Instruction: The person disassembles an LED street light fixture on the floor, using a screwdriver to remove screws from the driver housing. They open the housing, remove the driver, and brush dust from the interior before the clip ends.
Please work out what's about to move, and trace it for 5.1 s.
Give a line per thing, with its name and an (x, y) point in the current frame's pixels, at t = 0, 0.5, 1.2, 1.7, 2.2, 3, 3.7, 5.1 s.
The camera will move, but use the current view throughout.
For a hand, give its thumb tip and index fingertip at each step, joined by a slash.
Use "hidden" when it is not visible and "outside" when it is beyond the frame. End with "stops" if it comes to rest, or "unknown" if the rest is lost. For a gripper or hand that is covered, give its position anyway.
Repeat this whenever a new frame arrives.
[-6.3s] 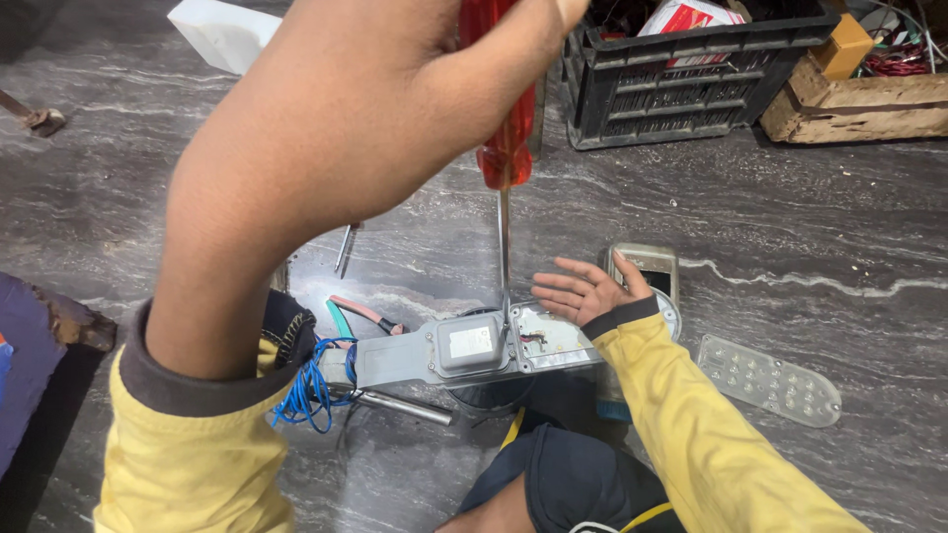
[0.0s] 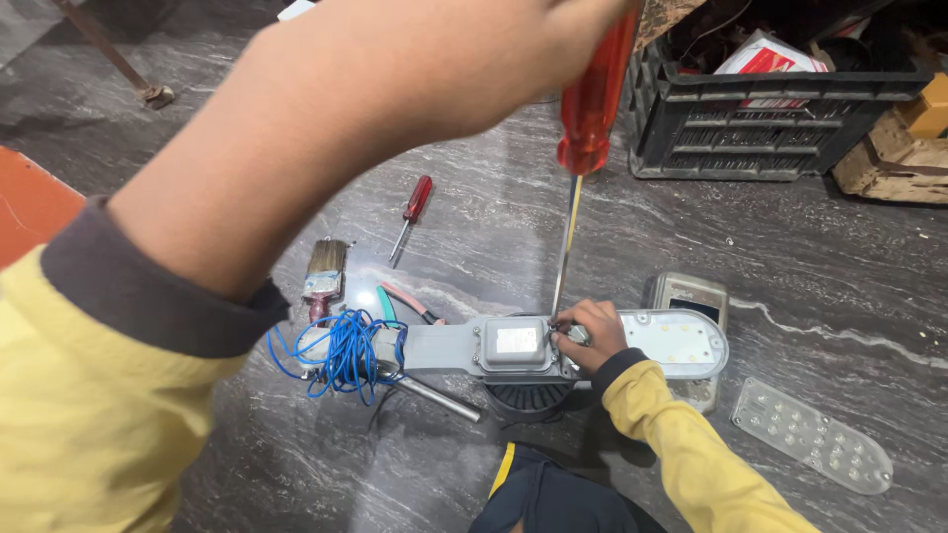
large red-handled screwdriver: (584, 148) (594, 152) (576, 158) (576, 151) (572, 163) (596, 166) (593, 195) (573, 168)
left hand: (599, 15)/(576, 38) (661, 58)/(633, 31) (637, 49)/outside (629, 10)/outside (659, 45)/outside (666, 68)/outside (673, 115)/outside outside

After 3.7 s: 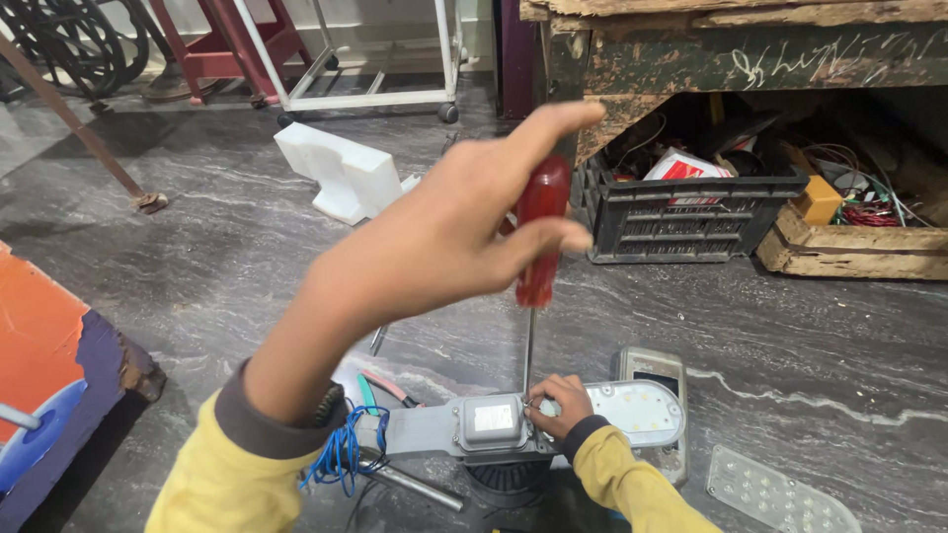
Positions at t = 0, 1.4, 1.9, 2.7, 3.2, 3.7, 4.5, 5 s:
large red-handled screwdriver: (535, 286) (518, 268) (514, 280) (459, 266) (396, 263) (376, 261) (385, 268) (384, 285)
left hand: (582, 231)/(583, 128) (544, 155)/(523, 131) (523, 176)/(513, 146) (462, 151)/(441, 144) (385, 144)/(355, 172) (360, 144)/(333, 169) (380, 147)/(354, 167) (381, 159)/(361, 178)
right hand: (522, 409)/(524, 395) (525, 410)/(525, 399) (528, 411)/(529, 399) (537, 396)/(534, 385) (557, 394)/(547, 385) (566, 394)/(548, 383) (548, 394)/(544, 380) (544, 393)/(543, 380)

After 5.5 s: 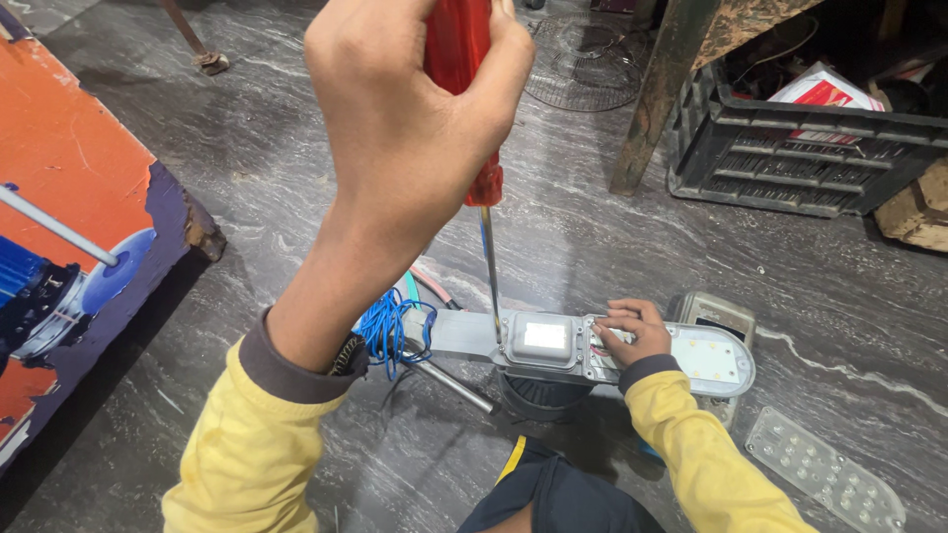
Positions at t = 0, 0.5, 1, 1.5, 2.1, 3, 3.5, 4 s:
large red-handled screwdriver: (481, 181) (483, 189) (485, 182) (520, 193) (491, 215) (499, 283) (504, 319) (493, 251)
left hand: (498, 10)/(484, 14) (498, 16)/(473, 29) (499, 43)/(473, 38) (551, 79)/(527, 46) (523, 47)/(497, 44) unknown
right hand: (594, 325)/(596, 315) (591, 325)/(594, 315) (590, 324)/(592, 314) (557, 356)/(577, 301) (551, 384)/(565, 314) stops

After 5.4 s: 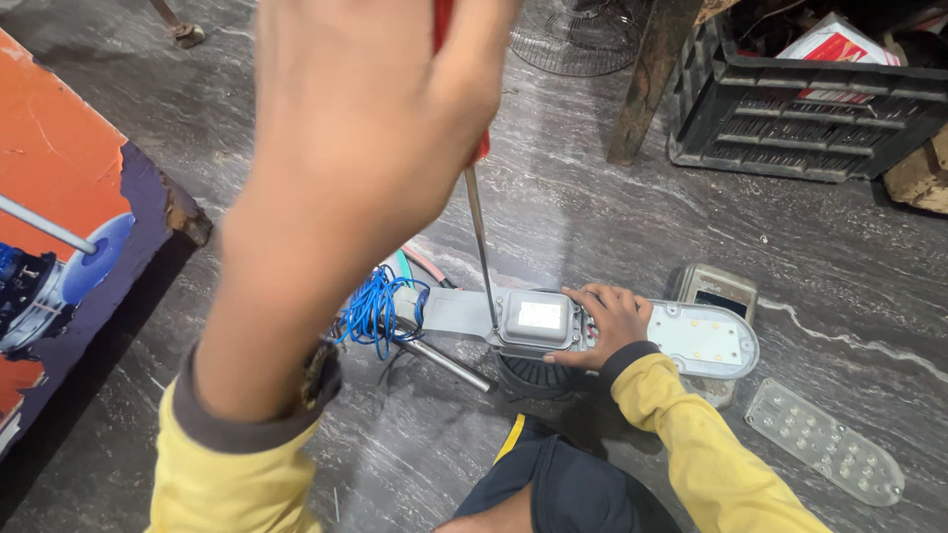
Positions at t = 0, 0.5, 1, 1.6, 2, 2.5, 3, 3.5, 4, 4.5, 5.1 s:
large red-handled screwdriver: (472, 152) (451, 152) (462, 167) (471, 157) (439, 172) (439, 173) (445, 172) (419, 159) (455, 166) (489, 169) (479, 172)
left hand: (480, 3)/(459, 32) outside/(407, 4) outside outside outside (467, 7)/outside outside outside (450, 7)/outside (501, 75)/outside (484, 72)/outside
right hand: (550, 366)/(566, 293) (550, 362)/(561, 291) (551, 359)/(548, 305) (548, 360)/(547, 305) (548, 350)/(553, 309) (548, 352)/(553, 312) (546, 352)/(551, 313) (548, 335)/(548, 317) (509, 347)/(530, 305) (500, 345)/(500, 302) (501, 344)/(501, 325)

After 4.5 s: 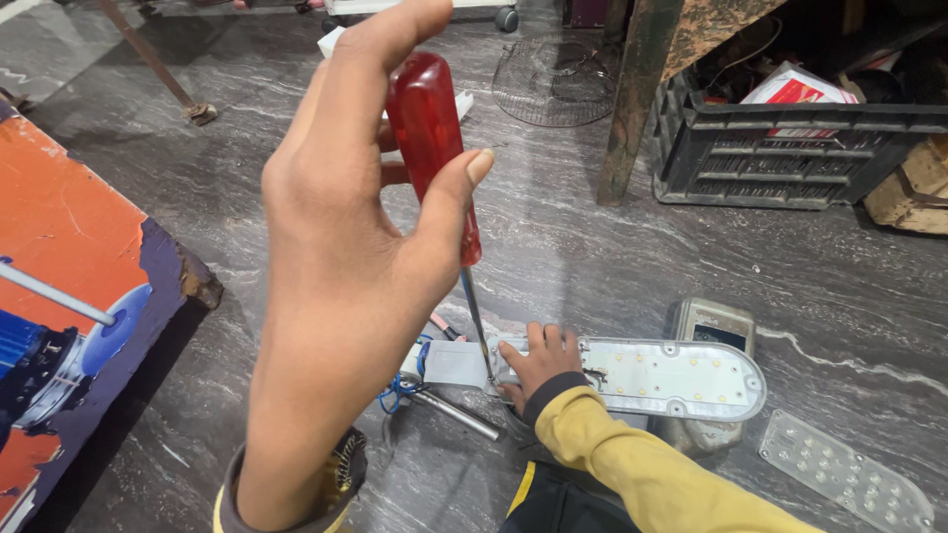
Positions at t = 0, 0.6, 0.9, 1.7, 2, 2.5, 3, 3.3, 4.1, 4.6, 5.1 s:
large red-handled screwdriver: (464, 241) (456, 245) (458, 250) (450, 267) (450, 260) (450, 251) hidden hidden hidden hidden hidden
left hand: (470, 161)/(431, 37) (455, 160)/(426, 71) (461, 161)/(421, 63) (442, 148)/(397, 73) (418, 149)/(393, 80) (403, 148)/(377, 96) unknown
right hand: (505, 390)/(501, 347) (505, 389)/(504, 369) (499, 389)/(503, 376) (492, 391)/(495, 378) (492, 387)/(496, 374) (485, 389)/(498, 367) (490, 388)/(499, 379) (489, 384)/(499, 372) (490, 382)/(487, 371) (504, 367)/(506, 355) (550, 342)/(547, 335)

